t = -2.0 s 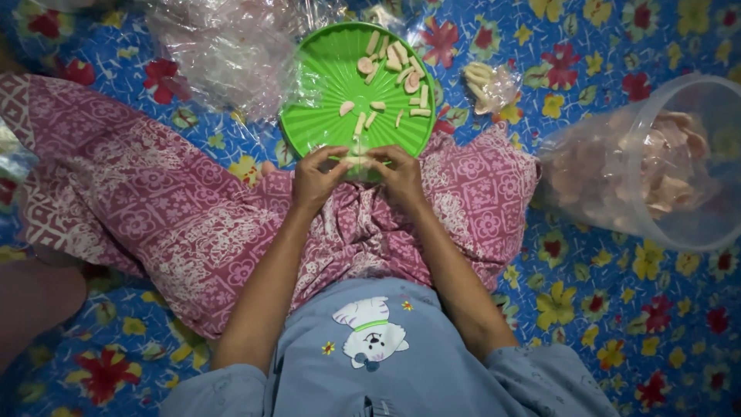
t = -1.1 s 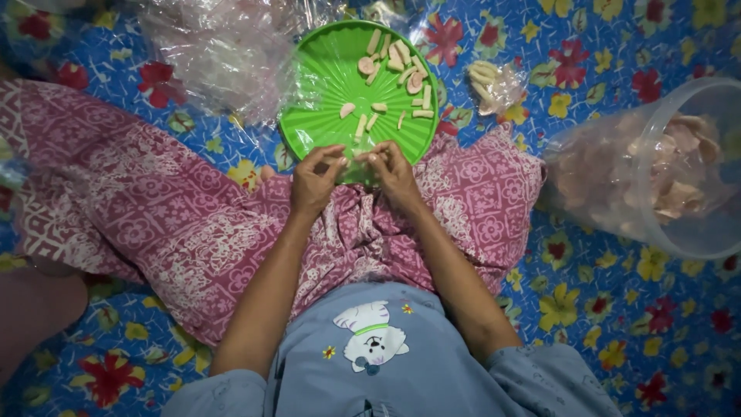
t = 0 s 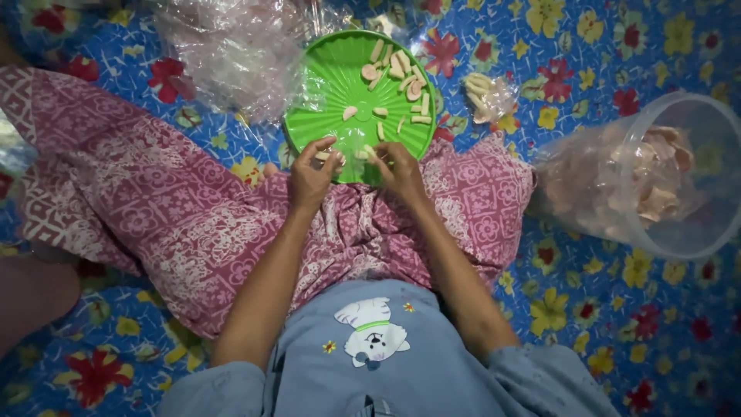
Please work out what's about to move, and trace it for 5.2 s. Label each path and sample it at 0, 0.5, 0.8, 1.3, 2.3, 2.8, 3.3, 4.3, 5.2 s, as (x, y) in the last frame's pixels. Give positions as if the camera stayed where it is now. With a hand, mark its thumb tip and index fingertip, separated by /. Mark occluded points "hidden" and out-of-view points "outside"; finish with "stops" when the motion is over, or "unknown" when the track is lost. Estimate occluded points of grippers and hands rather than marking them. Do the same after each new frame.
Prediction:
pale snack stick: (369, 153) (361, 155) (353, 155) (352, 151) (359, 152) (362, 148) hidden hidden hidden
left hand: (334, 157)/(329, 138) (349, 167)/(342, 147) (348, 164)/(341, 141) (346, 158)/(337, 139) (362, 154)/(348, 132) (351, 151)/(341, 131) (354, 159)/(346, 139) (357, 155)/(349, 137) (348, 148)/(344, 129)
right hand: (372, 160)/(375, 148) (364, 165)/(366, 154) (357, 165)/(359, 154) (357, 160)/(357, 149) (361, 158)/(361, 149) (364, 157)/(362, 146) (364, 158)/(363, 146) (364, 156)/(363, 143) (367, 151)/(374, 131)

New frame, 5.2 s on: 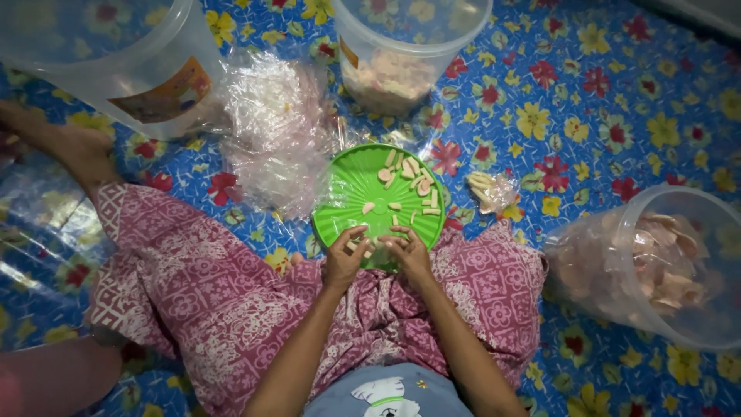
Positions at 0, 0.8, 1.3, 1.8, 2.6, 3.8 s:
pale snack stick: hidden hidden hidden (412, 166) (385, 236) (376, 253)
left hand: (369, 243)/(366, 227) (373, 249)/(369, 238) (358, 241)/(354, 236) (358, 245)/(356, 239) (366, 244)/(361, 234) (378, 259)/(373, 244)
right hand: (386, 244)/(393, 227) (380, 256)/(391, 222) (398, 227)/(397, 215) (418, 175)/(413, 159) (388, 243)/(387, 232) (381, 256)/(381, 250)

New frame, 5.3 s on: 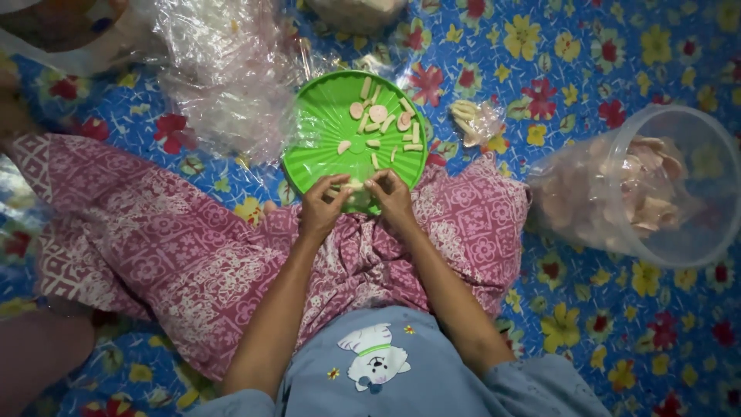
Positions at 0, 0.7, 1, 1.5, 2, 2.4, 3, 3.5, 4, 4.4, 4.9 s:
small clear plastic bag of snack sticks: (353, 191) (350, 198) (345, 197) (348, 195) (341, 184) (340, 185) (345, 192) (347, 194) (346, 190) (345, 187) (351, 176)
pale snack stick: (375, 161) (375, 161) (375, 161) (375, 161) (375, 161) (372, 162) (362, 186) (357, 190) hidden hidden hidden
left hand: (352, 192)/(348, 178) (349, 194)/(344, 179) (359, 202)/(352, 182) (355, 195)/(350, 180) (348, 185)/(342, 171) (348, 186)/(342, 169) (352, 193)/(346, 174) (357, 198)/(350, 175) (354, 194)/(344, 171) (355, 196)/(345, 170) (343, 189)/(324, 161)
right hand: (364, 185)/(371, 180) (361, 193)/(367, 188) (367, 188)/(371, 185) (368, 183)/(369, 180) (378, 166)/(383, 153) (373, 169)/(376, 160) (365, 191)/(364, 184) (359, 197)/(363, 189) (360, 196)/(370, 183) (361, 192)/(368, 174) (376, 173)/(386, 157)

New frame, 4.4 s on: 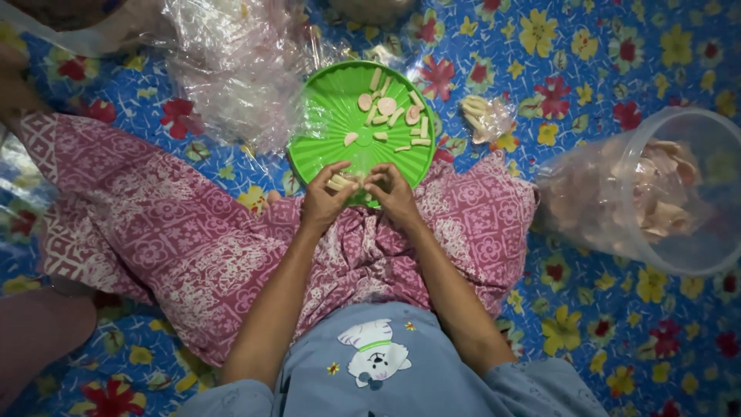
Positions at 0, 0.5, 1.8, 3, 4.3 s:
small clear plastic bag of snack sticks: (348, 183) (353, 172) (369, 207) (490, 115) (490, 115)
left hand: (359, 192)/(350, 166) (346, 184)/(329, 155) (371, 207)/(364, 204) (340, 197)/(342, 195) (285, 125)/(281, 107)
right hand: (365, 188)/(373, 170) (380, 170)/(391, 154) (384, 211)/(390, 207) (503, 149)/(533, 118) (513, 190)/(522, 191)

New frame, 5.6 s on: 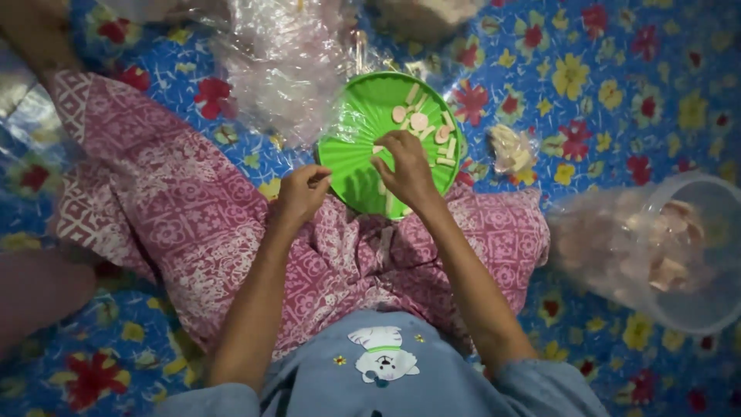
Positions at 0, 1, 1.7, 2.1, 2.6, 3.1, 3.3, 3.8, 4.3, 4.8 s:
small empty clear plastic bag: hidden hidden hidden hidden (301, 94) (313, 92) (322, 108) (337, 156) (351, 172) (355, 174)
left hand: (328, 184)/(330, 174) (329, 173)/(331, 165) (328, 173)/(327, 164) (321, 175)/(324, 166) (320, 165)/(313, 148) (317, 164)/(310, 141) (316, 154)/(310, 141) (292, 143)/(308, 135) (326, 164)/(323, 158) (328, 168)/(325, 166)
right hand: (373, 159)/(375, 143) (329, 92)/(333, 71) (319, 91)/(322, 63) (302, 76)/(293, 52) (310, 85)/(304, 80) (329, 71)/(336, 71) (351, 78)/(353, 81) (374, 139)/(377, 138) (391, 155)/(393, 155) (396, 154)/(398, 156)

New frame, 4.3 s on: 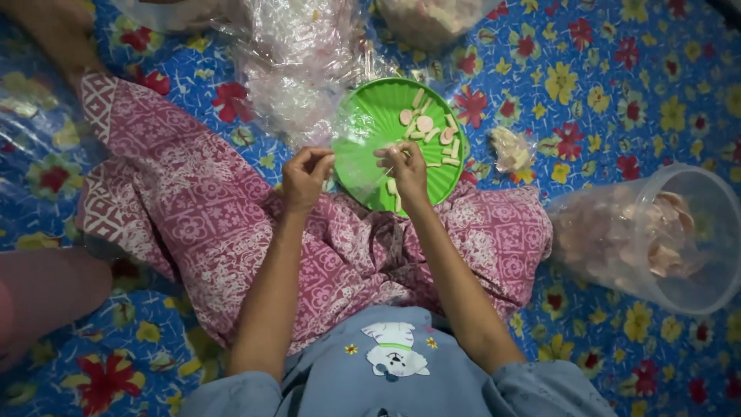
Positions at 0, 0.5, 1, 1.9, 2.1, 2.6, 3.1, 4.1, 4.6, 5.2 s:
small empty clear plastic bag: (357, 166) (360, 168) (363, 170) (376, 159) (404, 160) (397, 164) (382, 176) (398, 174) (398, 174) (389, 186)
left hand: (332, 158)/(330, 152) (334, 162)/(332, 159) (340, 164)/(340, 159) (336, 157)/(334, 156) (298, 142)/(293, 134) (327, 149)/(324, 141) (365, 172)/(364, 168) (286, 137)/(280, 130) (281, 141)/(257, 125) (383, 184)/(385, 178)
right hand: (394, 149)/(396, 149) (398, 148)/(400, 151) (384, 153)/(384, 154) (420, 146)/(420, 150) (437, 147)/(434, 151) (432, 153)/(425, 158) (392, 164)/(409, 152) (404, 169)/(396, 160) (404, 173)/(409, 162) (392, 186)/(396, 175)

